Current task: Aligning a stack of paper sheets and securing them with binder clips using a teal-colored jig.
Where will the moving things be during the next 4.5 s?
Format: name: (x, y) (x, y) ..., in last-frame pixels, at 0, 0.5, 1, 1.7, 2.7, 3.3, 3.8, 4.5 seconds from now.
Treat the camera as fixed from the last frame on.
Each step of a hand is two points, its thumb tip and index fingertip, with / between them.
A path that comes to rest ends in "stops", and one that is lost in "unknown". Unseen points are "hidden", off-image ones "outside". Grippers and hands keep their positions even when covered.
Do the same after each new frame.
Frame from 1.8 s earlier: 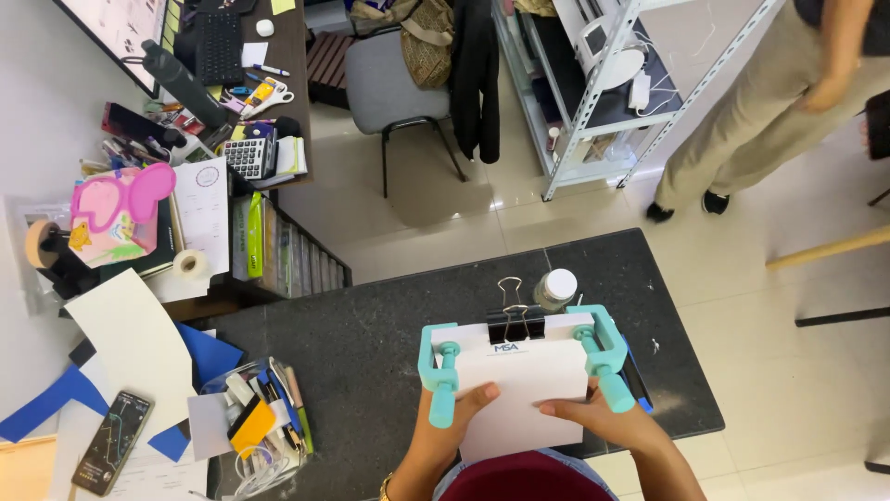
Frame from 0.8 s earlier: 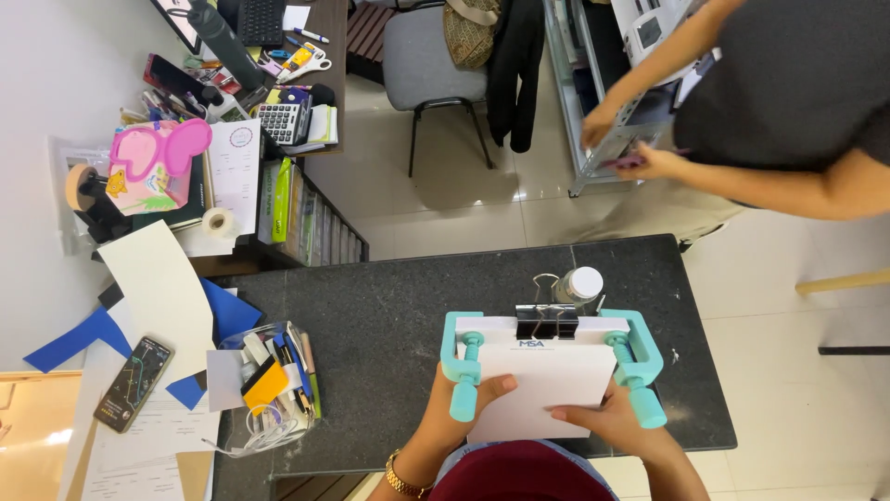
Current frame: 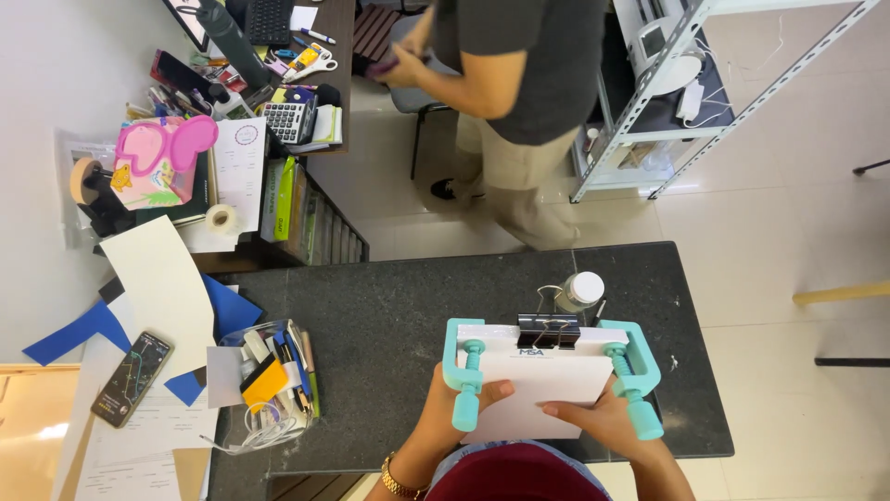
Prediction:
white paper stack with teal clamps and black binder clip: (537, 379) (546, 384) (551, 387) (549, 386) (554, 382) (612, 382) (599, 393) (585, 399)
left hand: (514, 382)/(488, 383) (521, 389)/(513, 374) (522, 394)/(514, 384) (522, 394)/(512, 375) (520, 389)/(474, 403) (534, 420)/(536, 411) (528, 425)/(518, 431) (526, 419)/(519, 417)
right hand: (545, 406)/(559, 357) (559, 398)/(585, 349) (564, 396)/(578, 353) (563, 392)/(568, 352) (571, 389)/(573, 367) (623, 390)/(635, 345) (603, 407)/(605, 388) (593, 409)/(594, 386)

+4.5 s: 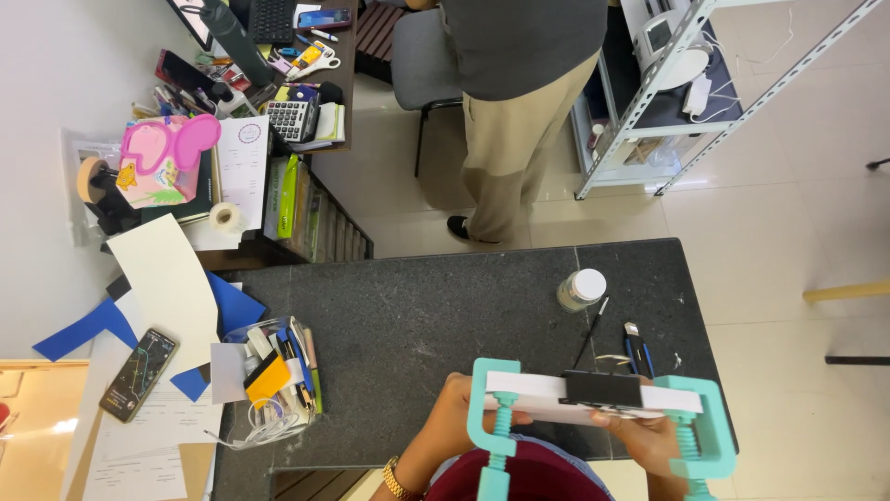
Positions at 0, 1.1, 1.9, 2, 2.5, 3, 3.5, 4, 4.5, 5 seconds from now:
white paper stack with teal clamps and black binder clip: (587, 399) (594, 394) (561, 411) (553, 420) (555, 415) (550, 417) (490, 388) (508, 400) (517, 402) (514, 413)
left hand: (527, 419)/(519, 417) (501, 393)/(513, 386) (470, 450)/(503, 381) (491, 470)/(518, 398) (522, 426)/(523, 415) (518, 431)/(527, 406) (471, 393)/(460, 386) (486, 411)/(494, 389) (492, 412)/(503, 395) (485, 415)/(503, 393)
right hand: (595, 409)/(596, 386) (609, 406)/(616, 397) (570, 424)/(579, 384) (559, 422)/(560, 401) (560, 415)/(557, 389) (560, 413)/(552, 397) (577, 440)/(566, 366) outside/(645, 353) (630, 470)/(647, 379) (652, 406)/(592, 369)

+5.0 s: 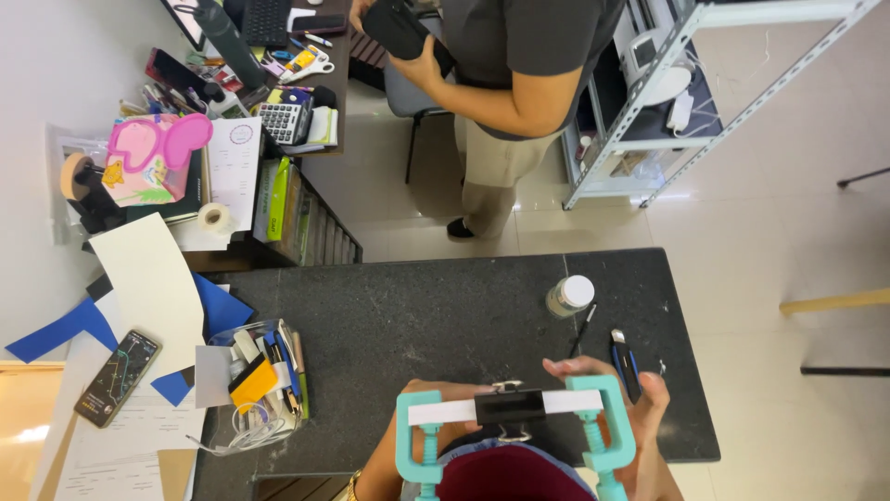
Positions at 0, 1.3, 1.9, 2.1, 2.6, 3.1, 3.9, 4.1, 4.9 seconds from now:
white paper stack with teal clamps and black binder clip: (508, 412) (529, 409) (471, 414) (446, 413) (448, 410) (435, 416) (455, 424) (455, 419) (458, 412)
left hand: (479, 414)/(496, 393) (486, 413)/(498, 384) (434, 422)/(457, 404) (409, 431)/(434, 409) (404, 432)/(429, 410) (407, 430)/(429, 410) (442, 434)/(451, 411) (441, 429)/(450, 407) (446, 422)/(452, 401)
right hand: (641, 404)/(584, 369) (499, 407)/(486, 404) (483, 410)/(487, 382) (460, 410)/(473, 369) (477, 420)/(484, 358) (503, 442)/(491, 388) (466, 428)/(455, 408) (464, 424)/(454, 405) (470, 416)/(455, 401)

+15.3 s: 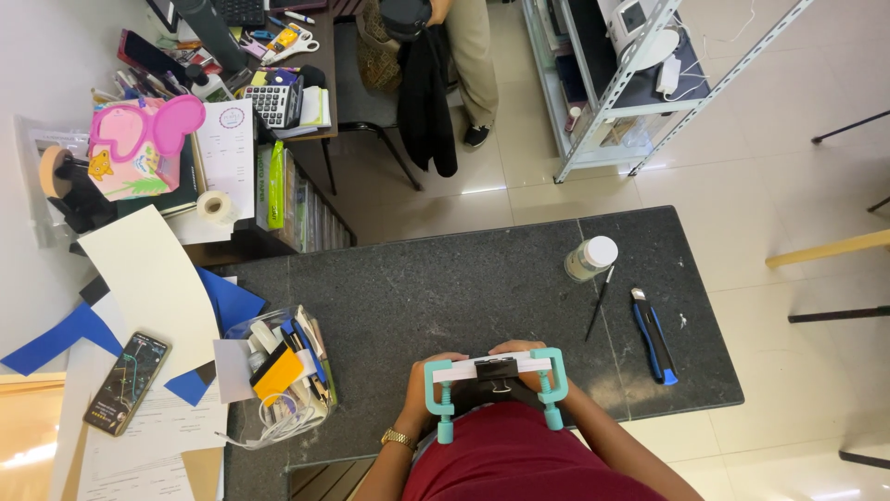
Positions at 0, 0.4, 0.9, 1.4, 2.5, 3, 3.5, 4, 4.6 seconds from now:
left hand: (465, 373)/(468, 361) (463, 373)/(467, 361) (462, 373)/(467, 360) (461, 372)/(467, 360) (462, 372)/(467, 360) (470, 373)/(471, 360) (475, 369)/(475, 350) (478, 371)/(474, 343) (481, 369)/(483, 348)
right hand: (500, 361)/(490, 353) (499, 360)/(489, 352) (498, 360)/(489, 352) (498, 359)/(489, 353) (499, 360)/(490, 353) (498, 365)/(491, 354) (497, 366)/(493, 332) (495, 367)/(492, 328) (496, 363)/(489, 336)

